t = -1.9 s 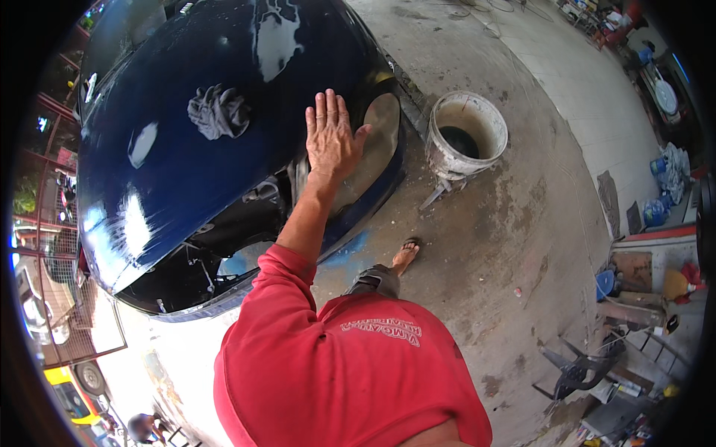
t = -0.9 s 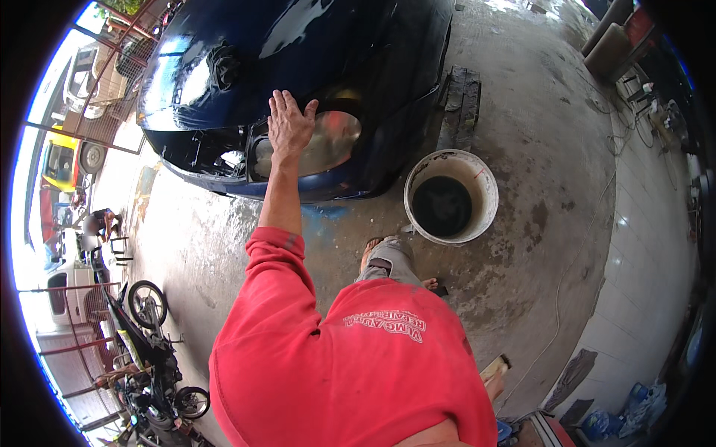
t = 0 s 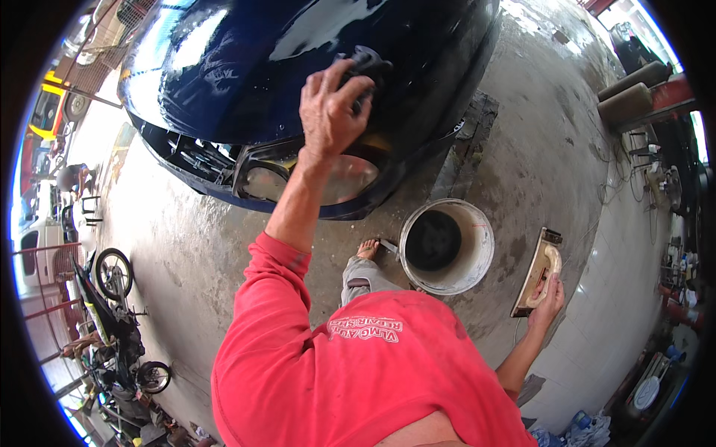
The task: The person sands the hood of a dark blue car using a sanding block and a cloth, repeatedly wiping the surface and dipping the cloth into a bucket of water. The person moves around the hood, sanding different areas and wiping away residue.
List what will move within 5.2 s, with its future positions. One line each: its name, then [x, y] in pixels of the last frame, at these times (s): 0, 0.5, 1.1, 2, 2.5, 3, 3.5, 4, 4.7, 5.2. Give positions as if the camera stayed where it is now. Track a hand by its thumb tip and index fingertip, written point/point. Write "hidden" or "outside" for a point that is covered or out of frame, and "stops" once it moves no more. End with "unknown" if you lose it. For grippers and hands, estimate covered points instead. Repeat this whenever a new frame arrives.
dark grey cloth: [364, 70] [447, 249] [414, 236] [348, 5] [335, 8] outside [429, 35] [422, 100] stops
wooden sanding block with handle: [538, 273] [558, 260] [548, 261] [376, 103] [253, 228] [304, 118] [324, 107] [332, 106] [377, 26] [342, 46]
left hand: [364, 97]/[367, 82] [452, 254]/[447, 237] [429, 249]/[420, 240] [355, 127]/[331, 98] [249, 246]/[248, 229] [296, 115]/[286, 90] [325, 88]/[326, 58] [329, 99]/[337, 72] [383, 22]/[382, 6] [343, 35]/[342, 16]
right hand: [556, 275]/[547, 278] [565, 256]/[564, 263] [552, 262]/[552, 265] [390, 130]/[359, 135] [317, 41]/[330, 10] [407, 16]/[423, 5] [415, 48]/[442, 27] [395, 114]/[435, 95] [397, 114]/[435, 101] [399, 114]/[435, 104]

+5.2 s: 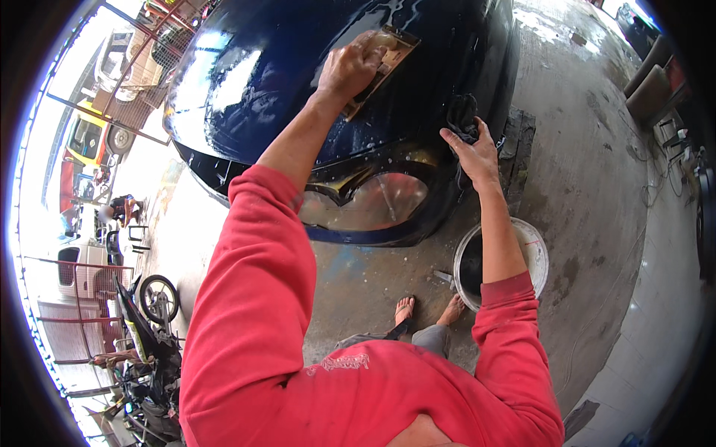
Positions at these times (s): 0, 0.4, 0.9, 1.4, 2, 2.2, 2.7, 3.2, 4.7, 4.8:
dark grey cloth: [463, 117] [462, 119] [457, 113] [460, 117] [460, 122] [459, 121] [461, 119] [410, 48] [412, 56] [411, 56]
wooden sanding block with handle: [377, 69] [366, 64] [383, 55] [386, 61] [337, 136] [322, 96] [315, 74] [316, 85] [317, 109] [310, 125]
left hand: [376, 59]/[372, 41] [365, 50]/[358, 37] [385, 41]/[378, 24] [387, 52]/[383, 33] [336, 127]/[329, 101] [323, 85]/[315, 65] [313, 60]/[303, 39] [319, 82]/[312, 55] [323, 94]/[312, 76] [318, 105]/[307, 84]
right hand: [440, 133]/[473, 120] [441, 132]/[472, 122] [430, 121]/[471, 90] [431, 134]/[472, 105] [433, 132]/[475, 105] [433, 132]/[474, 107] [436, 132]/[475, 106] [387, 68]/[401, 49] [408, 66]/[410, 60] [408, 66]/[411, 60]

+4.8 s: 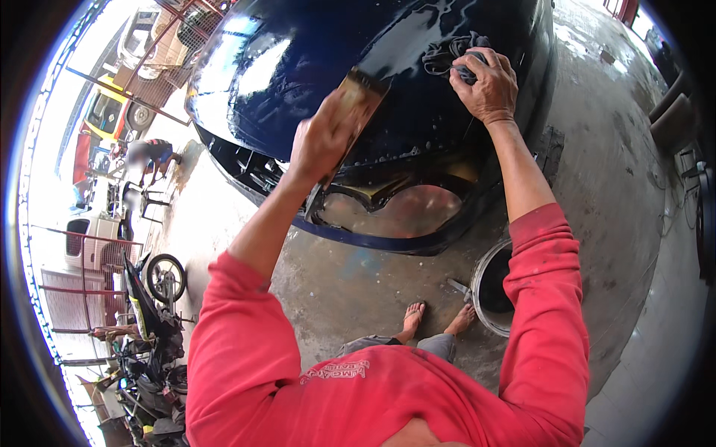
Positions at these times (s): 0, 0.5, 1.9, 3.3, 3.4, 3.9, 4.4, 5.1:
dark grey cloth: [459, 60] [462, 57] [471, 57] [632, 297] [632, 315] [672, 230] outside outside
wooden sanding block with handle: [347, 121] [331, 151] [388, 80] [445, 36] [448, 35] [459, 39] [475, 45] outside
left hand: [358, 100]/[347, 76] [338, 144]/[326, 114] [395, 73]/[384, 52] [454, 26]/[429, 22] [464, 29]/[429, 27] [480, 30]/[443, 29] [485, 38]/[459, 40] outside
right hand: [454, 70]/[458, 64] [458, 67]/[462, 61] [462, 62]/[465, 56] [642, 290]/[636, 292] [642, 304]/[636, 306] [678, 220]/[673, 218] outside outside

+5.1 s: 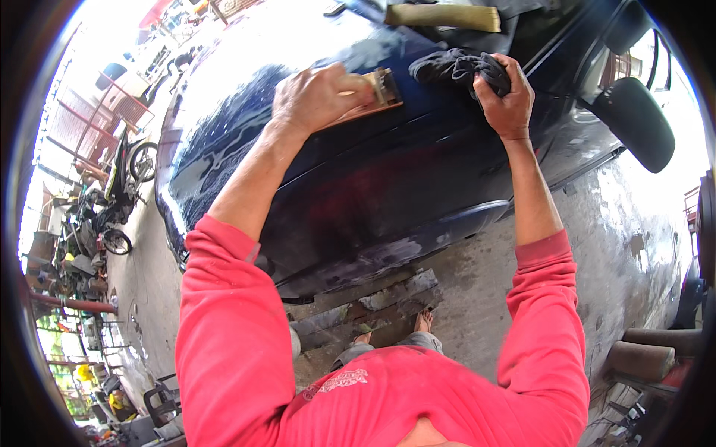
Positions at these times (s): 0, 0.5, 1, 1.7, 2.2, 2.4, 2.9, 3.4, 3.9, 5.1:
dark grey cloth: [470, 72] [521, 65] [514, 62] [450, 73] [454, 83] [455, 83] [460, 83] [355, 52] [462, 77] [474, 77]
wooden sanding block with handle: [356, 101] [421, 75] [440, 67] [241, 147] [250, 139] [221, 166] [231, 133] [303, 108] [307, 103] [273, 114]
left hand: [353, 103]/[323, 94] [416, 80]/[383, 69] [447, 73]/[440, 64] [254, 149]/[227, 148] [244, 130]/[250, 118] [205, 155]/[211, 150] [249, 110]/[238, 110] [305, 93]/[302, 92] [296, 94]/[288, 93] [277, 107]/[268, 104]
right hand: [483, 74]/[496, 57] [525, 63]/[532, 40] [527, 63]/[532, 39] [437, 81]/[454, 54] [441, 79]/[459, 53] [450, 78]/[468, 57] [452, 76]/[471, 55] [344, 47]/[357, 22] [449, 79]/[470, 50] [464, 71]/[486, 48]

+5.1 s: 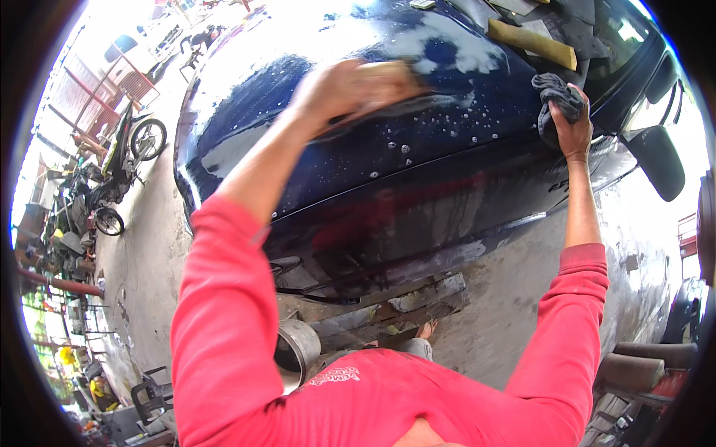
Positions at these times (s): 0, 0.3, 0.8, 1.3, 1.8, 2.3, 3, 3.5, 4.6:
wooden sanding block with handle: [371, 92] [399, 78] [373, 117] [303, 191] [266, 211] [237, 229] [219, 191] [242, 205] [393, 114]
left hand: [385, 85]/[361, 80] [405, 75]/[379, 72] [374, 119]/[360, 107] [336, 176]/[296, 176] [288, 200]/[260, 196] [253, 214]/[230, 207] [232, 195]/[207, 196] [252, 191]/[224, 190] [396, 120]/[360, 107]
right hand: [552, 98]/[569, 83] [553, 98]/[569, 85] [553, 100]/[570, 86] [555, 98]/[572, 85] [558, 97]/[573, 85] [562, 99]/[575, 85] [567, 92]/[576, 87] [562, 92]/[577, 85] [546, 90]/[567, 81]

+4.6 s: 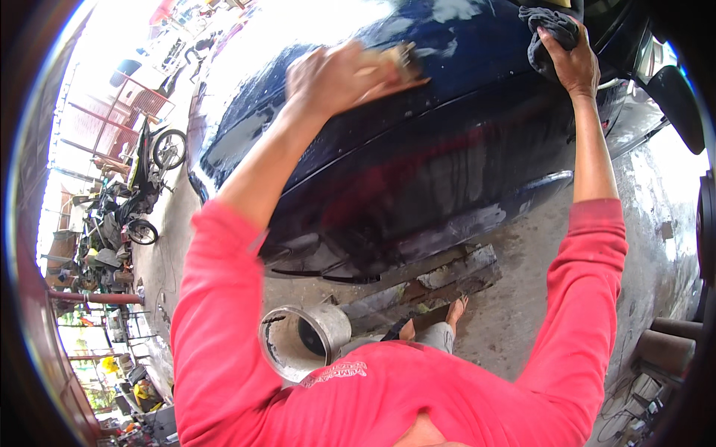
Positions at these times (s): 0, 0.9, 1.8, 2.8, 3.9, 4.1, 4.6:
dark grey cloth: [549, 37] [547, 40] [565, 38] [330, 323] [234, 179] [228, 191] [233, 183]
wooden sanding block with handle: [375, 78] [337, 123] [438, 52] [432, 35] [413, 81] [338, 119] [324, 123]
left hand: [378, 83]/[341, 78] [366, 111]/[324, 110] [470, 54]/[443, 13] [343, 324]/[328, 323] [247, 168]/[227, 164] [238, 186]/[222, 190] [240, 180]/[219, 183]
right hand: [543, 29]/[564, 19] [541, 33]/[560, 18] [558, 16]/[560, 8] [431, 48]/[421, 11] [405, 79]/[402, 61] [319, 117]/[319, 98] [316, 126]/[314, 105]

